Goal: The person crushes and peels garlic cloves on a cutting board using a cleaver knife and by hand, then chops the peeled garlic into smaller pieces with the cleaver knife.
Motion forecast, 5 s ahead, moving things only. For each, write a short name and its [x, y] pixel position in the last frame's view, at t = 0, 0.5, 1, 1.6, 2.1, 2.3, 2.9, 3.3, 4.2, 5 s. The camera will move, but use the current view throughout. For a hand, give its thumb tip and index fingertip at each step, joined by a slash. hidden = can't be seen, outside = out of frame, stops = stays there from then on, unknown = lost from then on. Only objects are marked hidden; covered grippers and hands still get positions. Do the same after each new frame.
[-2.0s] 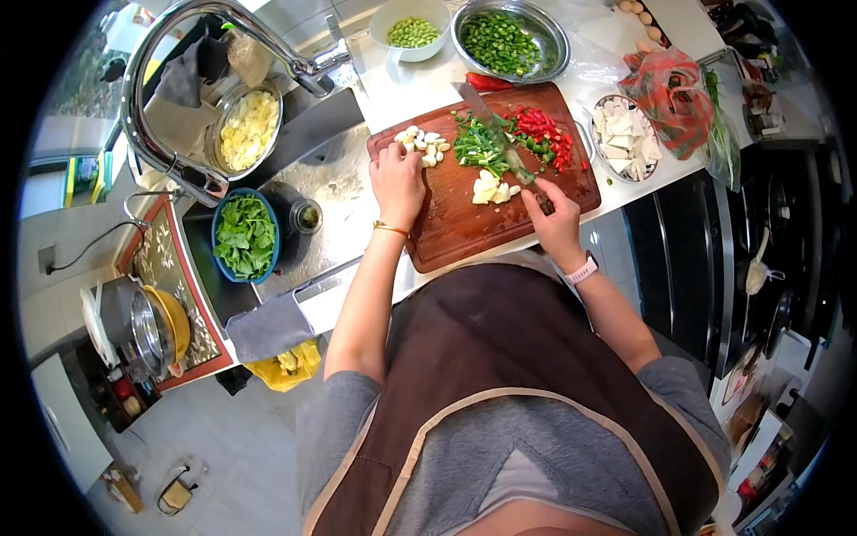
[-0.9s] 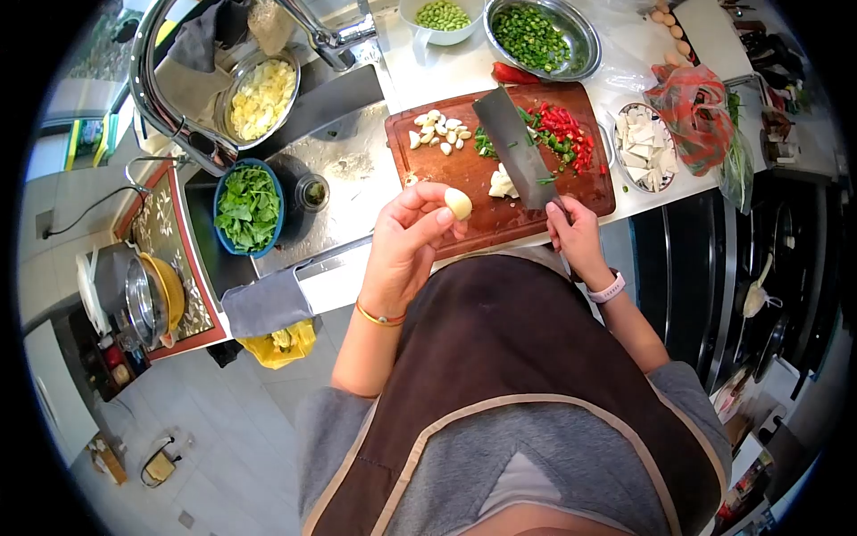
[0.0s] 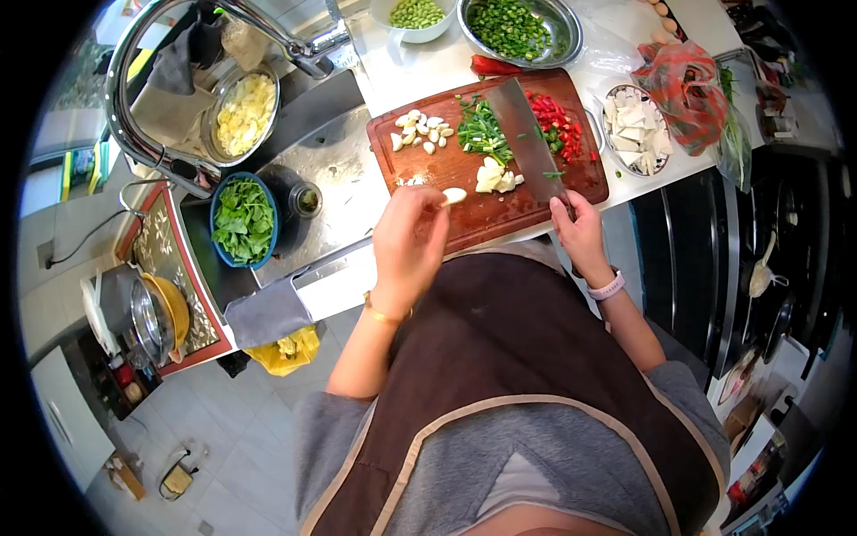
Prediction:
cleaver with wooden handle: [530, 147] [476, 203] [483, 176] [512, 194] [520, 205] [517, 194] [507, 191] [458, 228] [500, 178] [591, 142]
garlic clove: hidden hidden hidden hidden [399, 137] [398, 151] [432, 199] hidden hidden [451, 203]
left hand: [441, 210]/[440, 201] [455, 219]/[456, 214] [464, 205]/[466, 199] [496, 196]/[496, 188] [394, 140]/[389, 131] [400, 158]/[390, 148] [432, 210]/[429, 190] [376, 227]/[368, 213] [505, 187]/[494, 159] [509, 236]/[509, 229]
right hand: [551, 201]/[549, 207] [520, 239]/[525, 235] [521, 217]/[523, 211] [545, 226]/[545, 202] [563, 241]/[564, 225] [559, 239]/[559, 231] [542, 229]/[541, 260] [492, 255]/[499, 276] [532, 215]/[544, 239] [614, 186]/[606, 217]

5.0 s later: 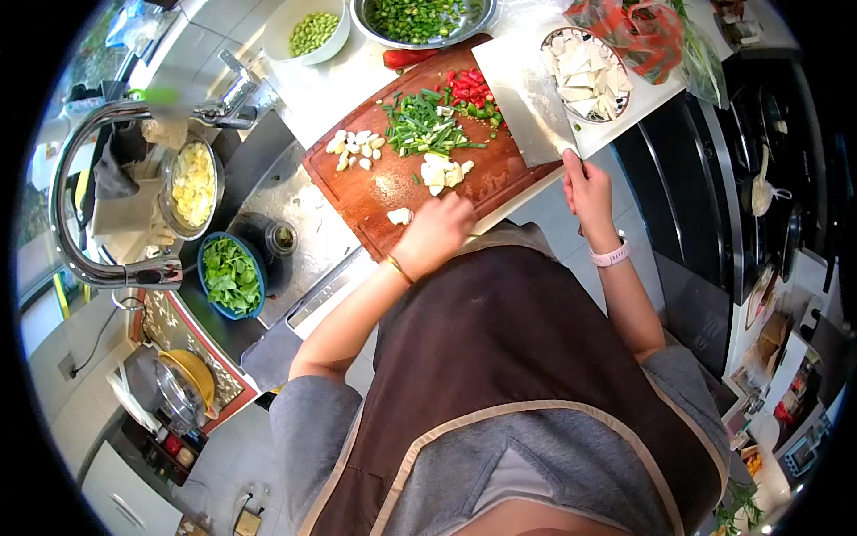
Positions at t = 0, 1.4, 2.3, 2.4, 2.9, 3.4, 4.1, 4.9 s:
cleaver with wooden handle: [528, 107] [464, 135] [340, 180] [342, 174] [323, 166] [319, 151] [223, 204] [219, 268]
garlic clove: [399, 216] [373, 281] [368, 289] [367, 289] [366, 293] [365, 297] [314, 344] [273, 343]
left hand: [467, 232]/[466, 224] [369, 281]/[357, 286] [372, 285]/[356, 288] [371, 288]/[350, 284] [371, 292]/[359, 276] [359, 295]/[358, 273] [319, 347]/[302, 333] [293, 337]/[274, 320]
right hand: [566, 150]/[567, 185] [489, 209]/[503, 225] [390, 293]/[403, 269] [389, 289]/[402, 265] [380, 283]/[391, 257] [378, 277]/[387, 248] [294, 259]/[297, 238] [282, 327]/[284, 310]

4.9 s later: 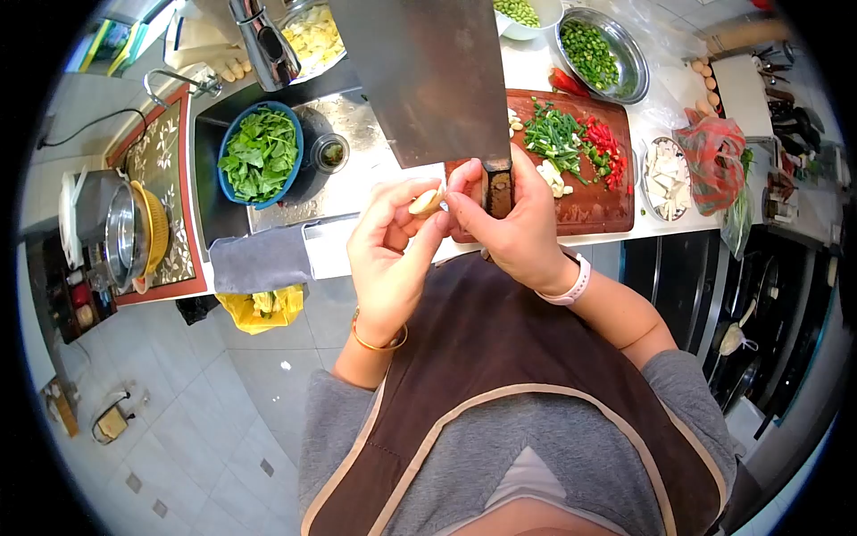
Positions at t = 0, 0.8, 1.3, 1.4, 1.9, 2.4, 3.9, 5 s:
cleaver with wooden handle: [437, 88] [393, 91] [373, 95] [368, 95] [413, 80] [427, 86] [496, 216] [548, 199]
garlic clove: [426, 202] [417, 206] [419, 211] [419, 211] [418, 204] [441, 207] hidden [496, 182]
left hand: [438, 215]/[433, 184] [424, 210]/[425, 195] [431, 208]/[431, 212] [434, 211]/[432, 214] [424, 203]/[421, 206] [447, 210]/[439, 207] [415, 194]/[414, 182] [485, 181]/[484, 177]
right hand: [449, 193]/[469, 179] [445, 170]/[449, 150] [444, 198]/[449, 166] [444, 203]/[448, 174] [448, 178]/[457, 160] [463, 158]/[472, 137] [527, 247]/[527, 279] [561, 245]/[551, 266]

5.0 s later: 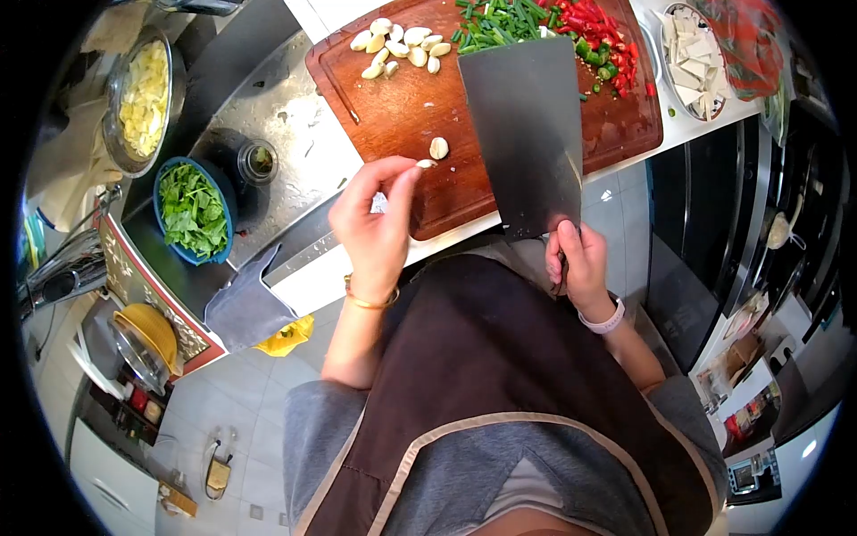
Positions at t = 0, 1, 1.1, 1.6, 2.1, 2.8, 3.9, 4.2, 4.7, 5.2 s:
cleaver with wooden handle: [528, 145] [523, 172] [522, 175] [561, 166] [573, 163] [597, 150] [533, 173] [562, 173] [561, 170] [392, 180]
garlic clove: hidden hidden hidden hidden hidden hidden [455, 136] [470, 130] [469, 122] [469, 116]
left hand: [412, 173]/[407, 167] [418, 188]/[412, 187] [398, 184]/[397, 188] [399, 177]/[386, 135] [411, 155]/[406, 138] [427, 67]/[425, 47] [420, 184]/[413, 162] [469, 143]/[465, 117] [541, 147]/[531, 98] [348, 201]/[340, 199]

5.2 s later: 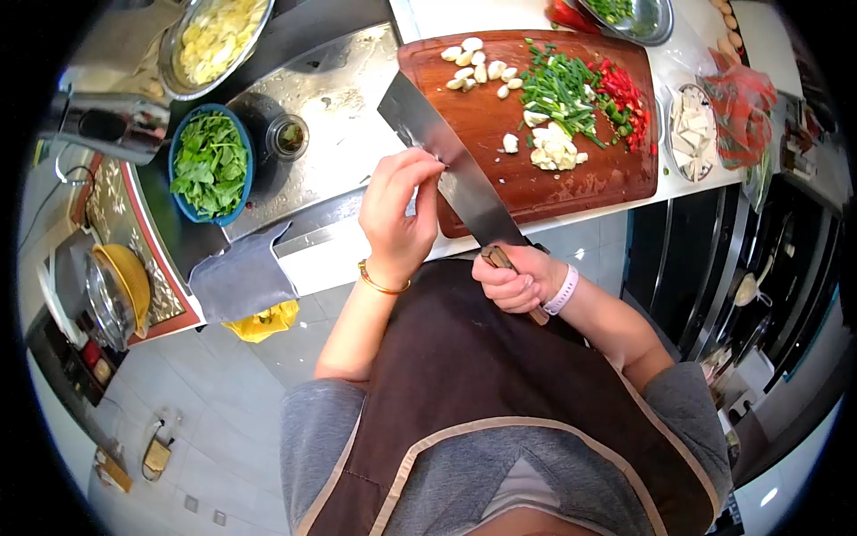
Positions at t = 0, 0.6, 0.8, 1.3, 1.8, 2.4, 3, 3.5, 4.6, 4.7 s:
cleaver with wooden handle: [458, 172] [414, 152] [426, 149] [552, 203] [535, 179] [535, 203] [570, 197] [588, 195] [553, 191] [543, 195]
garlic clove: hidden hidden hidden hidden [460, 81] [487, 129] [509, 172] [517, 167] [484, 173] [483, 172]
left hand: [431, 173]/[435, 166] [376, 123]/[326, 97] [355, 126]/[327, 116] [351, 146]/[341, 138] [458, 94]/[455, 85] [476, 183]/[479, 156] [487, 186]/[495, 166] [500, 165]/[502, 157] [479, 179]/[478, 169] [477, 180]/[474, 165]
right hand: [479, 245]/[518, 273] [446, 213]/[488, 253] [456, 222]/[501, 259] [565, 226]/[580, 277] [576, 240]/[579, 255] [561, 250]/[555, 276] [575, 236]/[580, 284] [589, 233]/[589, 278] [580, 248]/[577, 258] [570, 251]/[565, 264]

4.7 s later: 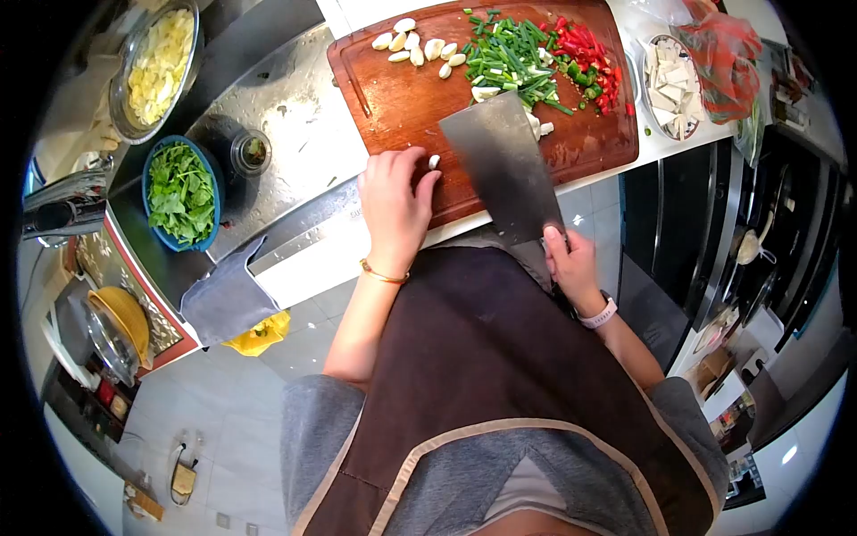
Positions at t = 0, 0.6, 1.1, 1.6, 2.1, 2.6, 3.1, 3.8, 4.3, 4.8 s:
cleaver with wooden handle: [509, 174] [526, 173] [539, 167] [544, 168] [552, 157] [546, 159] [544, 166] [518, 160] [513, 158] [508, 167]
garlic clove: [434, 161] [434, 161] [435, 162] [451, 172] [444, 149] [450, 146] [443, 151] [442, 155] [414, 123] [445, 129]
left hand: [428, 171]/[422, 156] [420, 174]/[412, 161] [435, 172]/[433, 156] [437, 168]/[440, 155] [431, 149]/[435, 138] [445, 156]/[446, 147] [439, 159]/[433, 155] [434, 151]/[432, 159] [414, 126]/[406, 129] [440, 129]/[443, 133]
right hand: [546, 231]/[543, 245] [535, 216]/[551, 267] [545, 221]/[559, 264] [549, 221]/[564, 266] [552, 217]/[569, 258] [557, 211]/[567, 263] [557, 215]/[562, 264] [557, 219]/[549, 241] [555, 216]/[544, 232] [551, 222]/[549, 229]

